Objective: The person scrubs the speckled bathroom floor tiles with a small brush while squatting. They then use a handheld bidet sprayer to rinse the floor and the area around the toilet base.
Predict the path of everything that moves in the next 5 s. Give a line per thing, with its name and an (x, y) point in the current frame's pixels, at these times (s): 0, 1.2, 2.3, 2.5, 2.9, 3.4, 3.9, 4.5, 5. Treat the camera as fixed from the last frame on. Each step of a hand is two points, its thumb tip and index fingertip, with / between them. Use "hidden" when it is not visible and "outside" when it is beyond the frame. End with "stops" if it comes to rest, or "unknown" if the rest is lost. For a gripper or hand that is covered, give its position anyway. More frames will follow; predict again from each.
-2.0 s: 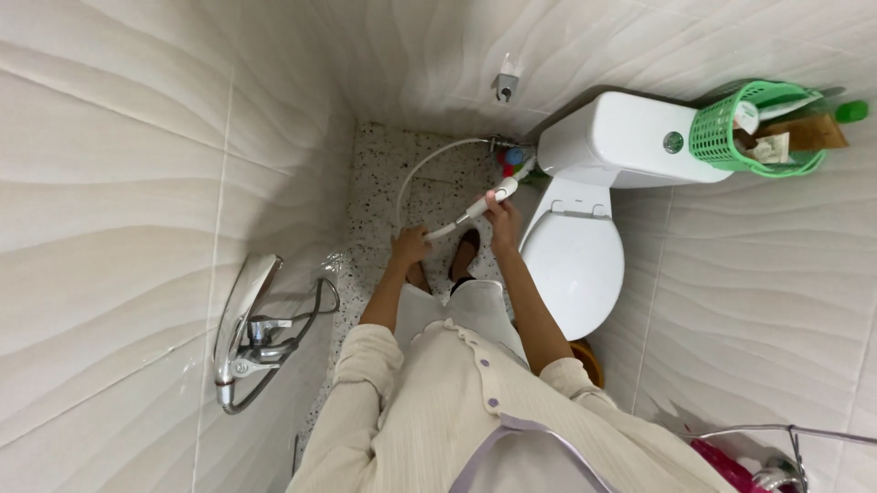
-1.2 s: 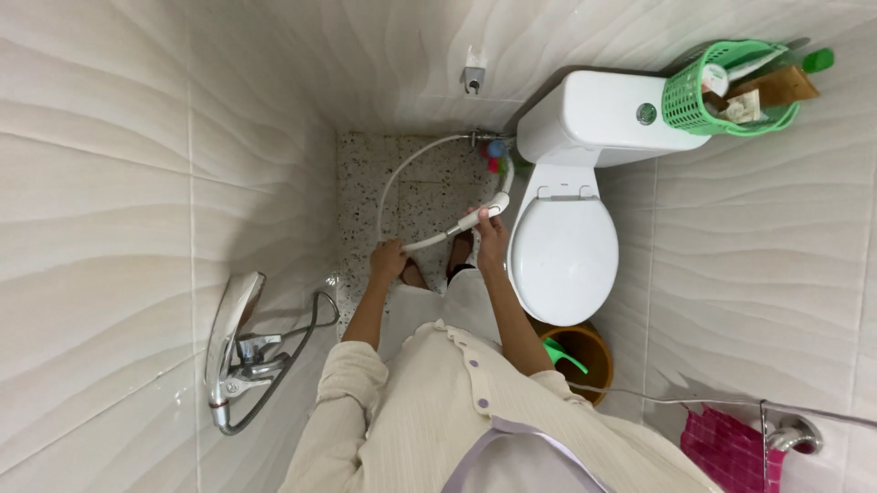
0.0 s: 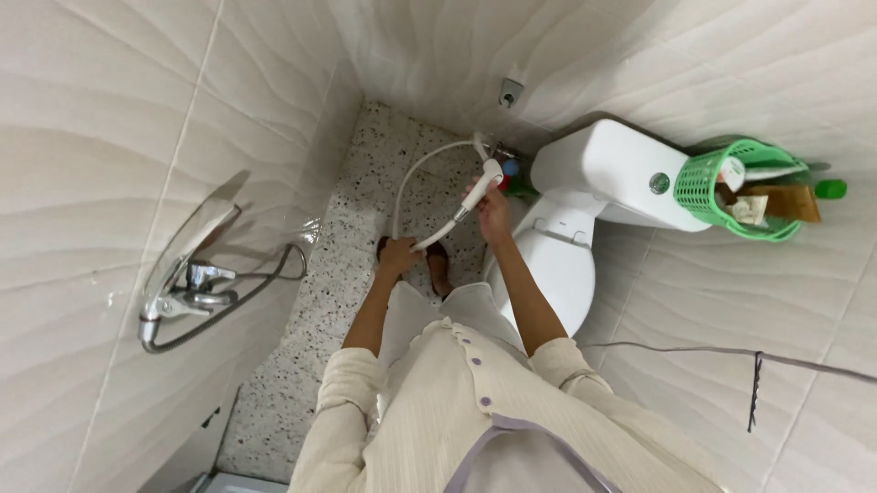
white bidet sprayer with hose: (482, 185) (456, 156) (469, 205) (464, 226) (509, 240) (506, 243) (510, 214) (605, 266) (646, 305)
left hand: (427, 255)/(416, 250) (459, 251)/(442, 228) (483, 326)/(499, 308) (466, 294)/(455, 259) (448, 299)/(445, 288) (449, 301)/(441, 295) (445, 277)/(435, 273) (489, 267)/(485, 259) (504, 283)/(506, 273)
right hand: (495, 181)/(473, 179) (467, 144)/(445, 152) (475, 199)/(462, 198) (470, 224)/(458, 220) (506, 243)/(498, 240) (503, 244)/(498, 244) (509, 209)/(505, 211) (623, 264)/(610, 256) (669, 313)/(648, 297)

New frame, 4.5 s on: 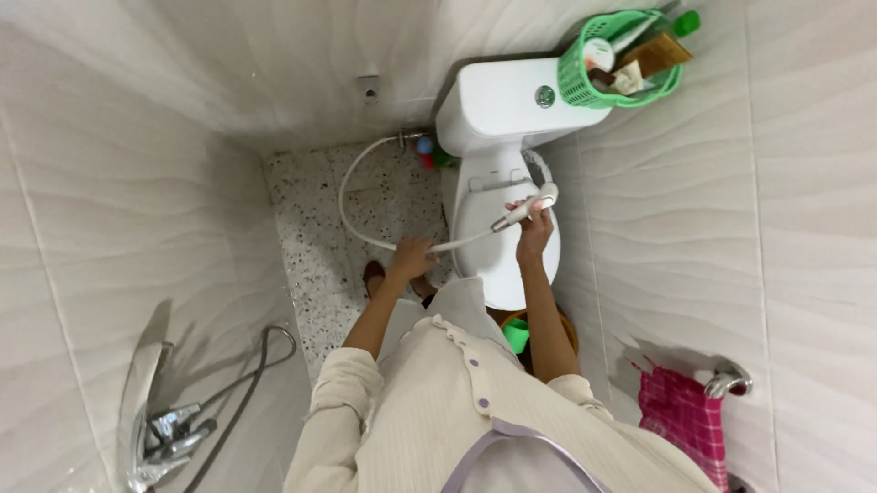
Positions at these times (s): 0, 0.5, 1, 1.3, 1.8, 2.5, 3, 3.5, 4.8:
white bidet sprayer with hose: (532, 204) (581, 221) (576, 221) (558, 204) (462, 177) (382, 172) (416, 184) (383, 230) (364, 269)
left hand: (438, 258)/(431, 252) (456, 267)/(454, 257) (446, 265)/(443, 257) (441, 266)/(433, 256) (406, 278)/(397, 272) (419, 277)/(410, 275) (433, 287)/(426, 287) (442, 301)/(435, 298) (445, 313)/(433, 304)
right hand: (540, 199)/(528, 196) (599, 221)/(577, 215) (593, 217)/(572, 212) (574, 201)/(551, 197) (471, 168)/(450, 173) (376, 164)/(366, 183) (408, 175)/(405, 192) (380, 240)/(374, 250) (356, 290)/(359, 298)

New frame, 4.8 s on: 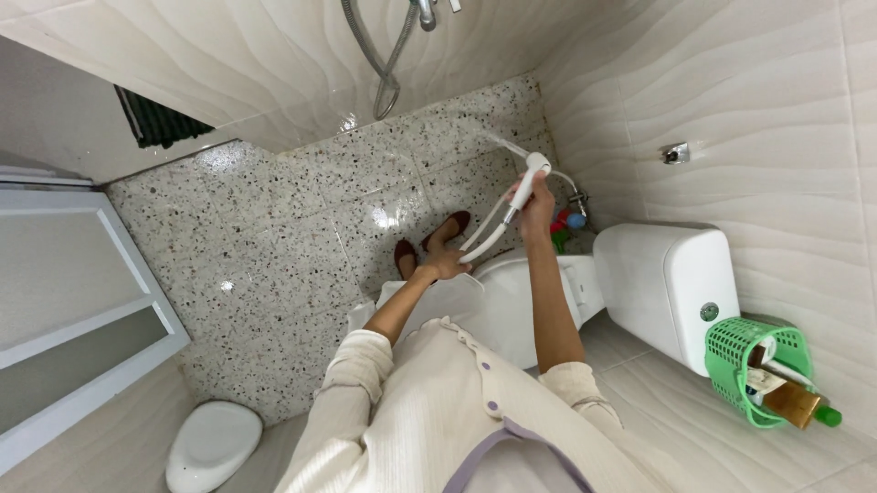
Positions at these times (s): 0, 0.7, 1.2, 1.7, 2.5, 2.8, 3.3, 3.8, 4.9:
white bidet sprayer with hose: (530, 179) (598, 193) (623, 176) (645, 217) (685, 248) (689, 272) (606, 315) (549, 326) (591, 295)
left hand: (471, 270)/(472, 257) (497, 249)/(488, 242) (510, 226)/(496, 221) (523, 229)/(510, 222) (558, 203)/(551, 193) (574, 197)/(566, 187) (534, 206)/(533, 202) (526, 207)/(525, 199) (551, 169)/(550, 175)
right hand: (543, 171)/(521, 177) (621, 186)/(599, 182) (655, 168)/(629, 164) (674, 211)/(650, 206) (728, 240)/(711, 232) (727, 271)/(712, 258) (645, 320)/(636, 308) (574, 336)/(566, 326) (632, 297)/(634, 292)

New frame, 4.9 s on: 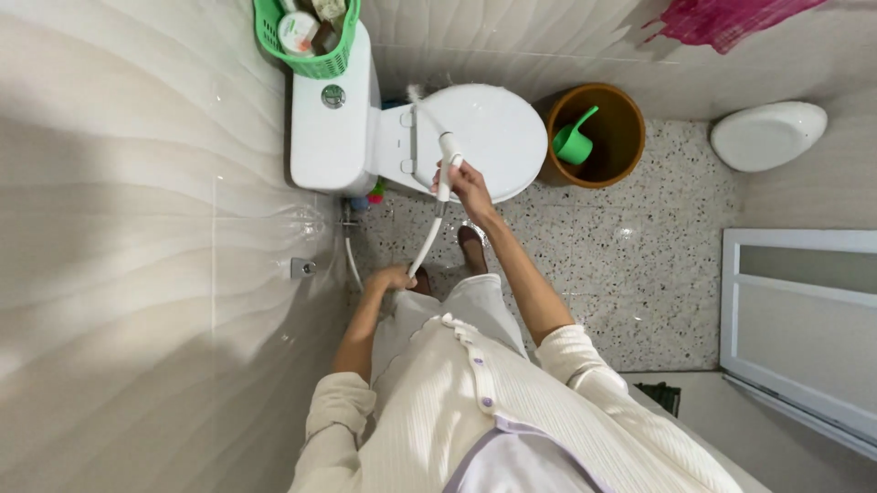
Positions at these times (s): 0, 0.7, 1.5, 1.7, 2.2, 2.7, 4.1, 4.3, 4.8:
white bidet sprayer with hose: (448, 163) (557, 204) (597, 297) (599, 325) (550, 345) (558, 346) (659, 337) (663, 327) (681, 313)
left hand: (419, 284)/(415, 277) (447, 276)/(441, 265) (474, 296)/(471, 283) (488, 281)/(484, 269) (473, 268)/(472, 256) (480, 265)/(476, 258) (553, 284)/(547, 280) (557, 280)/(550, 277) (574, 272)/(564, 270)
right hand: (451, 168)/(438, 167) (570, 204)/(551, 199) (618, 304)/(603, 292) (619, 331)/(607, 318) (563, 347)/(549, 338) (571, 351)/(561, 341) (686, 337)/(679, 333) (692, 328)/(687, 324) (710, 312)/(702, 308)

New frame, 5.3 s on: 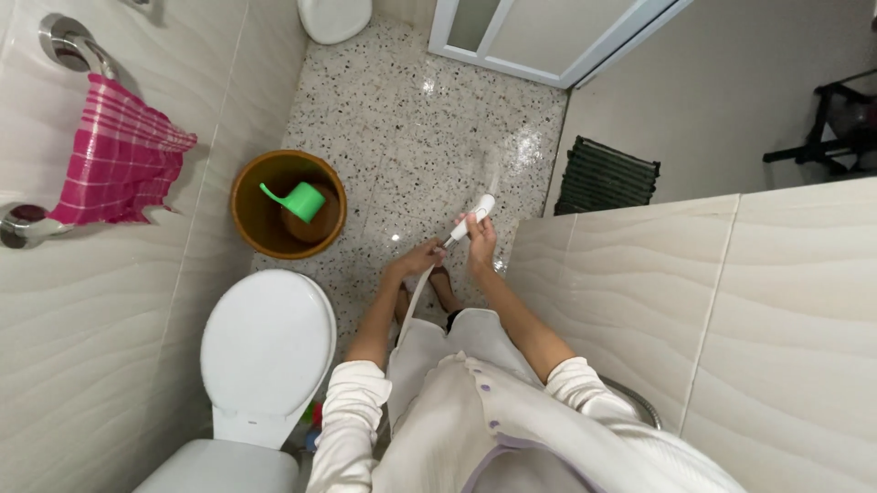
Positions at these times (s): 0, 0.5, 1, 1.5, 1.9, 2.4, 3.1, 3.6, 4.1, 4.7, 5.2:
white bidet sprayer with hose: (474, 216) (463, 214) (443, 222) (440, 228) (418, 238) (403, 250) (381, 302) (357, 314) (344, 311) (297, 378) outside
left hand: (447, 253)/(444, 250) (440, 261)/(441, 251) (436, 269)/(431, 269) (432, 273)/(429, 276) (414, 281)/(415, 287) (406, 292)/(407, 301) (401, 334)/(405, 347) (386, 345)/(392, 351) (371, 343)/(376, 349) (339, 384)/(335, 383) (334, 470)/(332, 492)
right hand: (471, 212)/(468, 209) (459, 214)/(455, 207) (441, 226)/(437, 222) (437, 232)/(434, 227) (415, 244)/(410, 238) (398, 260)/(394, 254) (370, 308)/(370, 308) (347, 327)/(346, 323) (332, 324)/(333, 321) (299, 407)/(293, 396) outside

